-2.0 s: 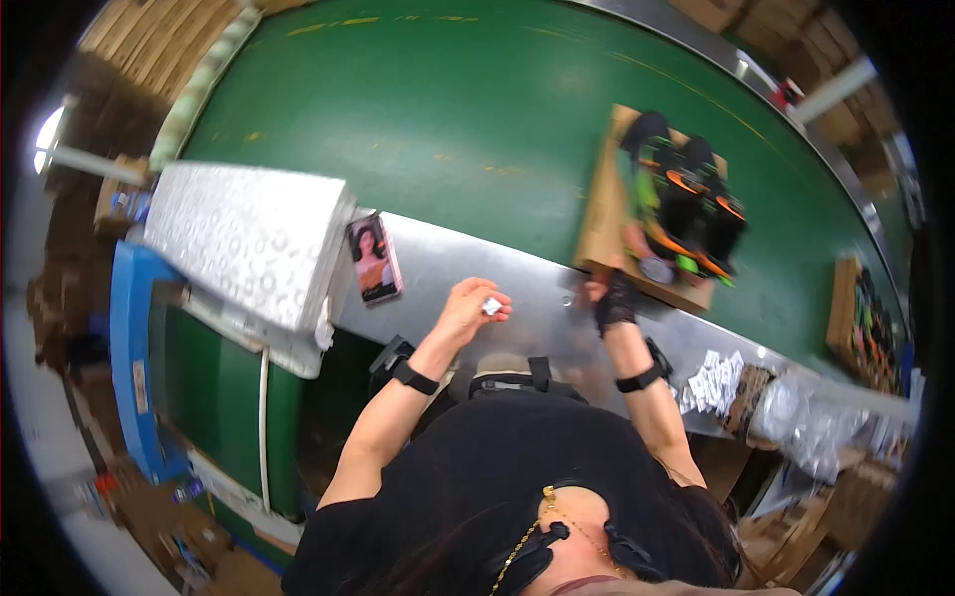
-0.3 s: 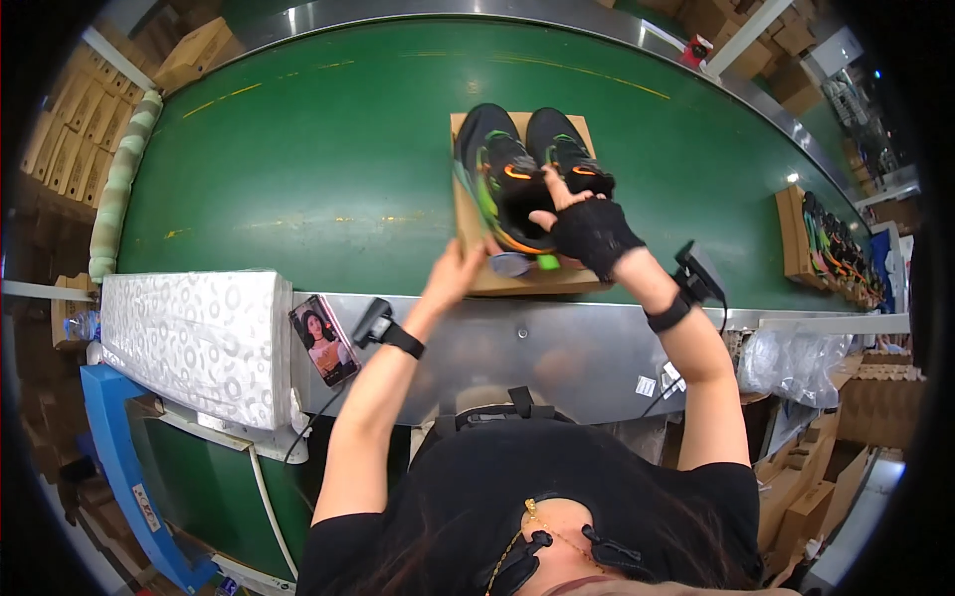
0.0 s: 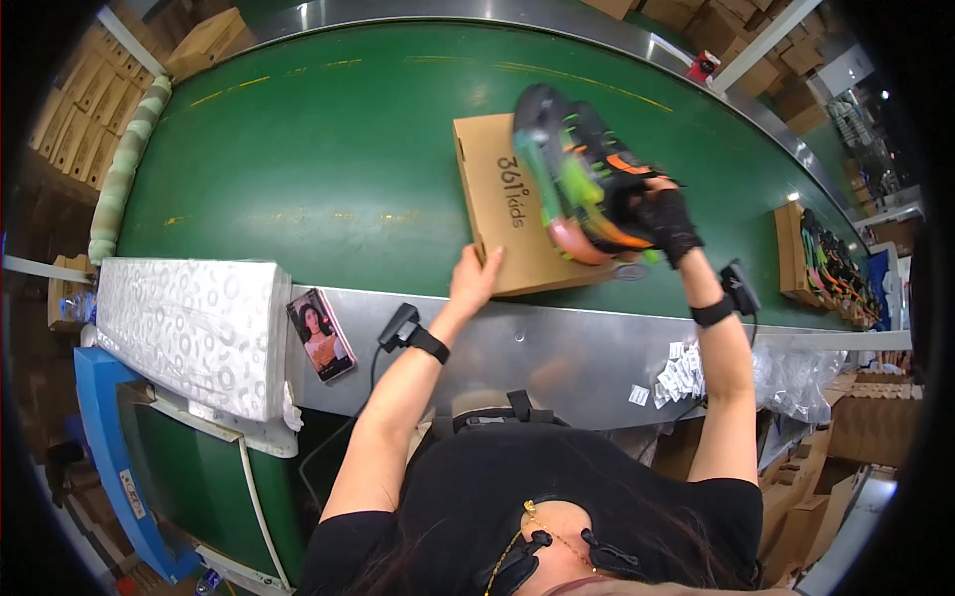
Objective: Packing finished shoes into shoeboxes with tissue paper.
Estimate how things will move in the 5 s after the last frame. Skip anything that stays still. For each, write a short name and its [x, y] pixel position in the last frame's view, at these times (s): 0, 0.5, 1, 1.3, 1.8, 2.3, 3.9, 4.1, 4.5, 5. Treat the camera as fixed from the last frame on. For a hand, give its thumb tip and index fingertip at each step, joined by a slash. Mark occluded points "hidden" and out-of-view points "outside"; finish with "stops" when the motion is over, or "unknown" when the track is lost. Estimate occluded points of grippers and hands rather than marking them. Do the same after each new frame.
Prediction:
brown 361° kids shoebox: [525, 206] [497, 175] [550, 166] [519, 187] [496, 193] [500, 196] [498, 242] stops
black and green sneaker with tag: [570, 176] [670, 247] [657, 266] [657, 266] [657, 266] [657, 266] [657, 266] [657, 266] [643, 258] [753, 242]
black and green sneaker: [615, 167] [704, 242] [683, 255] stops
patterned white tissue sheet: [189, 331] [189, 331] [189, 331] [189, 331] [189, 331] [196, 337] [571, 174] [554, 180] [533, 173] [523, 169]
left hand: [498, 249]/[479, 248] [505, 194]/[482, 202] [570, 207]/[559, 198] [451, 219]/[410, 190] [388, 273]/[378, 259] [241, 357]/[221, 348] [341, 224]/[328, 231] [341, 224]/[345, 230] [340, 227]/[337, 241] [335, 227]/[333, 241]
right hand: [631, 200]/[629, 183] [685, 260]/[694, 247] [586, 267]/[603, 240] [657, 241]/[655, 216] [558, 283]/[549, 270] [487, 267]/[477, 261] [712, 209]/[707, 215] [675, 236]/[662, 238] [654, 196]/[651, 196] [788, 244]/[780, 245]

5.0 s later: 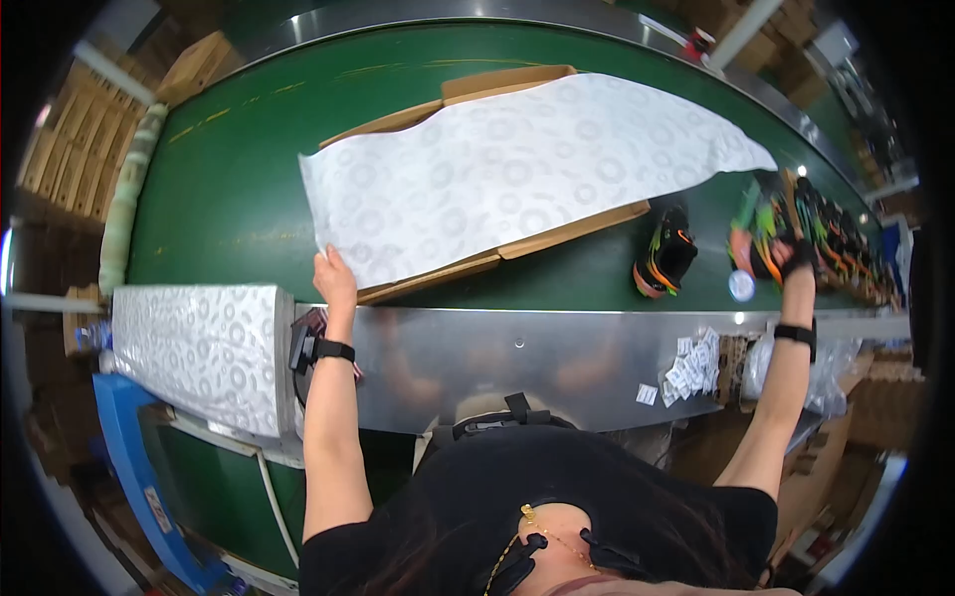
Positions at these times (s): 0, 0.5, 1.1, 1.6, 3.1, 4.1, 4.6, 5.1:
brown 361° kids shoebox: [485, 246] [485, 246] [485, 246] [485, 246] [485, 246] [463, 202] [469, 204] [208, 385]
black and green sneaker with tag: [761, 231] [705, 141] hidden hidden hidden hidden hidden hidden
black and green sneaker: [666, 250] [666, 250] [666, 250] [666, 250] [388, 190] hidden hidden hidden
patterned white tissue sheet: [515, 171] [473, 172] [434, 151] [453, 149] [419, 144] hidden hidden hidden
left hand: [333, 244]/[333, 257] [336, 245]/[342, 255] [382, 203]/[377, 209] [420, 214]/[396, 203] [339, 190]/[364, 188] [382, 231]/[382, 232] [376, 226]/[409, 223] [207, 467]/[206, 440]
right hand: [799, 230]/[791, 231] [757, 186]/[757, 162] [404, 198]/[397, 208] [582, 226]/[579, 218] [498, 179]/[501, 189] [534, 263]/[511, 239] [549, 258]/[513, 230] [587, 303]/[598, 276]

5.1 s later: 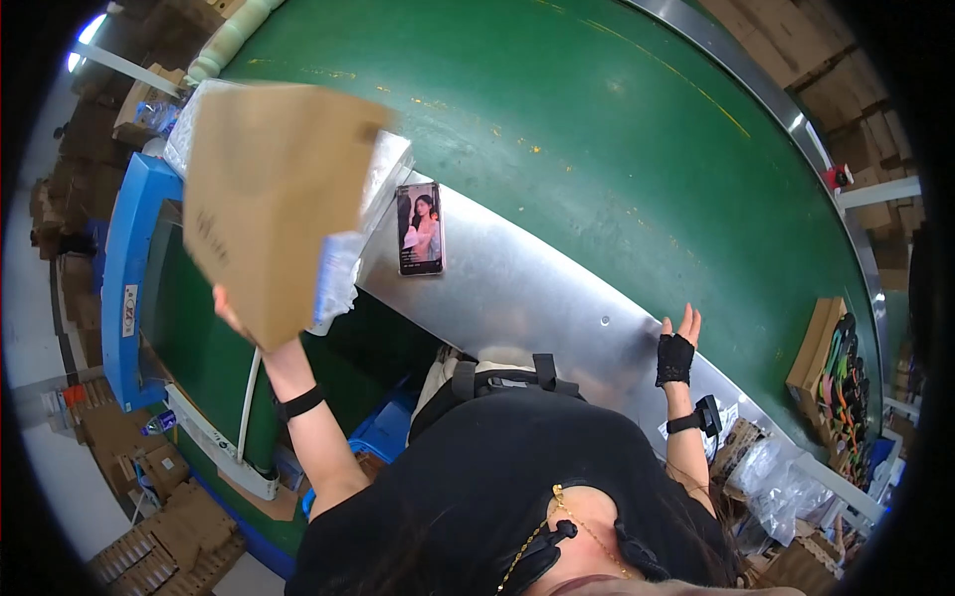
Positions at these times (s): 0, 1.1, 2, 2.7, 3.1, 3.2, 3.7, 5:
left hand: [229, 287]/[241, 257] outside outside outside outside outside [283, 265]/[305, 294] [561, 342]/[543, 352]
right hand: [666, 321]/[687, 304] [664, 328]/[673, 320] [663, 325]/[672, 318] [664, 327]/[672, 318] [664, 326]/[672, 318] [665, 327]/[673, 320] [664, 327]/[673, 319] [609, 394]/[623, 381]

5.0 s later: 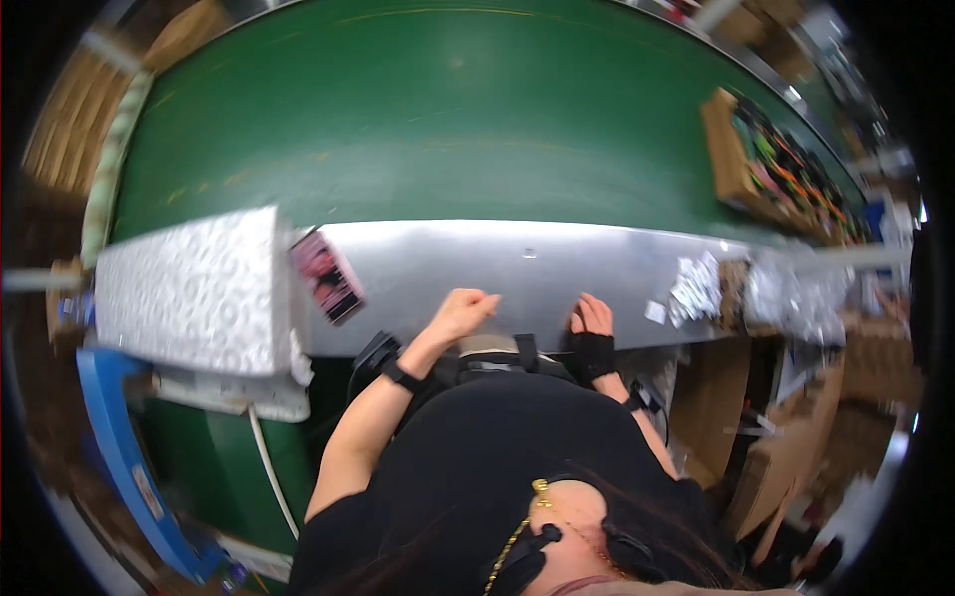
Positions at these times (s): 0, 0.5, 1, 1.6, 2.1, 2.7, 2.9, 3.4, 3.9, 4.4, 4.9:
brown 361° kids shoebox: [734, 156] [734, 156] [734, 156] [707, 141] [683, 149] [543, 147] [527, 140] [537, 144] [537, 144] [537, 144] [520, 138]
black and green sneaker with tag: [764, 153] [764, 153] [764, 153] [740, 132] [717, 139] [550, 117] [520, 114] [522, 113] [528, 101] [506, 103] [497, 109]
black and green sneaker: [789, 167] [789, 167] [789, 167] [758, 132] [740, 136] [598, 114] [570, 109] [601, 110] [604, 92] [566, 91] [537, 84]
small white desiccant packet: [655, 311] [645, 307] [568, 282] [444, 294] [446, 294] [448, 295] [449, 291] [419, 216] [527, 93] [498, 102] hidden
left hand: [498, 298]/[488, 317] [520, 278]/[517, 299] [577, 280]/[575, 281] [448, 289]/[448, 307] [451, 281]/[458, 309] [461, 294]/[460, 304] [465, 293]/[464, 304] [435, 214]/[440, 209] [533, 88]/[532, 74] [513, 95]/[504, 95] [473, 166]/[470, 189]
right hand: [577, 317]/[582, 298] [641, 309]/[643, 294] [575, 281]/[566, 272] [736, 178]/[724, 186] [700, 176]/[692, 182] [551, 201]/[551, 204] [560, 193]/[552, 192] [616, 120]/[619, 107] [595, 89]/[598, 83] [590, 94]/[594, 83] [538, 121]/[535, 89]

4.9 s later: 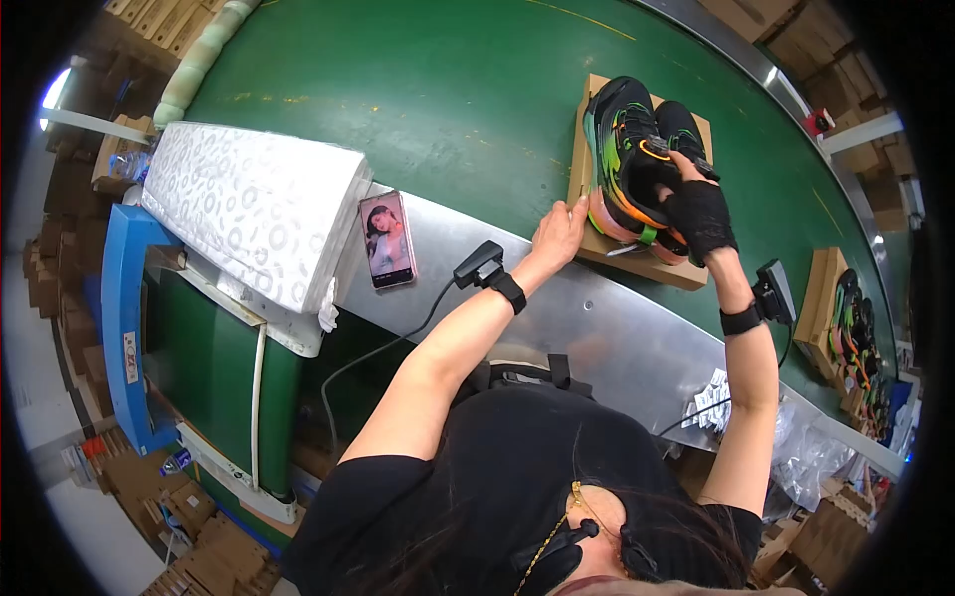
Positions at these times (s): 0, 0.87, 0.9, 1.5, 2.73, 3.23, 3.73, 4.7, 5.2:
brown 361° kids shoebox: [634, 191] [658, 156] [661, 156] [636, 155] [646, 165] [673, 215] [673, 215] [646, 215] [621, 110]
black and green sneaker with tag: [630, 161] [724, 290] [724, 290] [724, 290] [724, 290] [724, 290] [724, 290] [715, 301] [706, 297]
black and green sneaker: [683, 164] [763, 296] stops
patterned white tissue sheet: [251, 212] [251, 212] [251, 212] [251, 212] [246, 213] [589, 73] [671, 165] [637, 147] [615, 147]
left hand: [580, 199]/[566, 216] [681, 207]/[668, 204] [684, 209]/[671, 204] [555, 216]/[538, 181] [197, 192]/[202, 199] [679, 59]/[673, 9] [503, 170]/[485, 125] [477, 143]/[491, 161] [496, 186]/[495, 181]
right hand: [662, 189]/[672, 155] [697, 273]/[723, 245] [672, 271]/[706, 236] [744, 250]/[738, 235] [627, 240]/[612, 224] [605, 138]/[621, 114] [822, 230]/[825, 246] [728, 288]/[727, 275] [753, 359]/[739, 366]

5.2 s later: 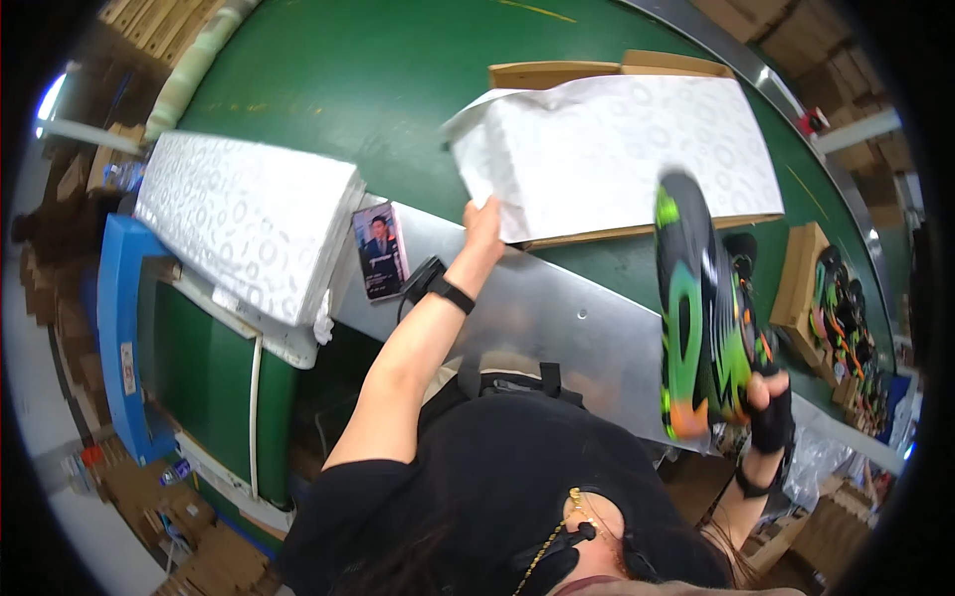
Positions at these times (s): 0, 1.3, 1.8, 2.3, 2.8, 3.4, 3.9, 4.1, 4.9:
brown 361° kids shoebox: [619, 149] [619, 149] [619, 149] [619, 149] [619, 149] [606, 103] [613, 171] [613, 169] [645, 285]
black and green sneaker: [742, 268] [722, 273] [706, 288] [682, 345] [568, 157] [542, 124] hidden hidden hidden
patterned white tissue sheet: [612, 156] [596, 114] [631, 104] [631, 104] [631, 104] [631, 104] hidden hidden hidden
left hand: [493, 195]/[491, 190] [551, 167]/[546, 141] [639, 224]/[646, 194] [689, 327]/[700, 266] [529, 96]/[540, 116] [529, 102]/[512, 105] [538, 161]/[536, 176] [542, 162]/[536, 166] [595, 171]/[578, 173]
right hand: [750, 368]/[735, 374] [748, 290]/[749, 282] [738, 291]/[746, 278] [726, 286]/[721, 268] [697, 173]/[682, 178] [666, 189]/[668, 187] [661, 262]/[646, 233] [665, 261]/[648, 228] [682, 373]/[680, 366]

